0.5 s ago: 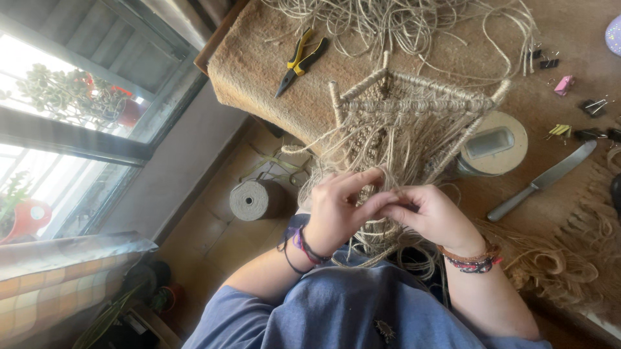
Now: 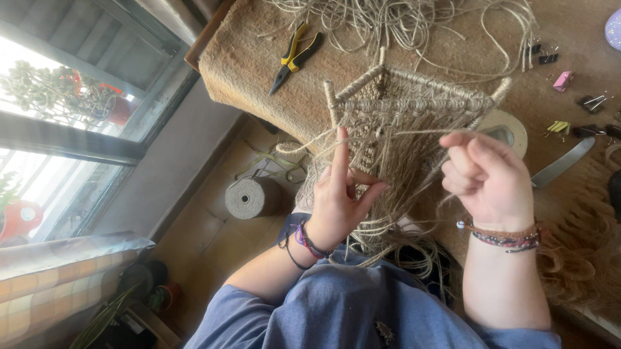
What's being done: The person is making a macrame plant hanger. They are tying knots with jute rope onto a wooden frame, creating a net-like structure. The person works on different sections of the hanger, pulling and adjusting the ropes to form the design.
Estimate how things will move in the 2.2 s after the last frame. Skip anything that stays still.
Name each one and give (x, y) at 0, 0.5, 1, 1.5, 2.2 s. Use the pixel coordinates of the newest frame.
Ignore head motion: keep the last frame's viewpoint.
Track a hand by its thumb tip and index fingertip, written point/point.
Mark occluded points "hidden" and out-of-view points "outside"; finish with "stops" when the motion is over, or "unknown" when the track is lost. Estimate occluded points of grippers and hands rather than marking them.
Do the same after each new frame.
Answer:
left hand: (388, 184)/(342, 132) (367, 183)/(325, 131) (346, 181)/(314, 125) (394, 206)/(389, 183) (400, 218)/(392, 193)
right hand: (473, 146)/(445, 141) (508, 123)/(481, 98) (513, 120)/(489, 91) (417, 209)/(402, 214) (371, 142)/(392, 141)

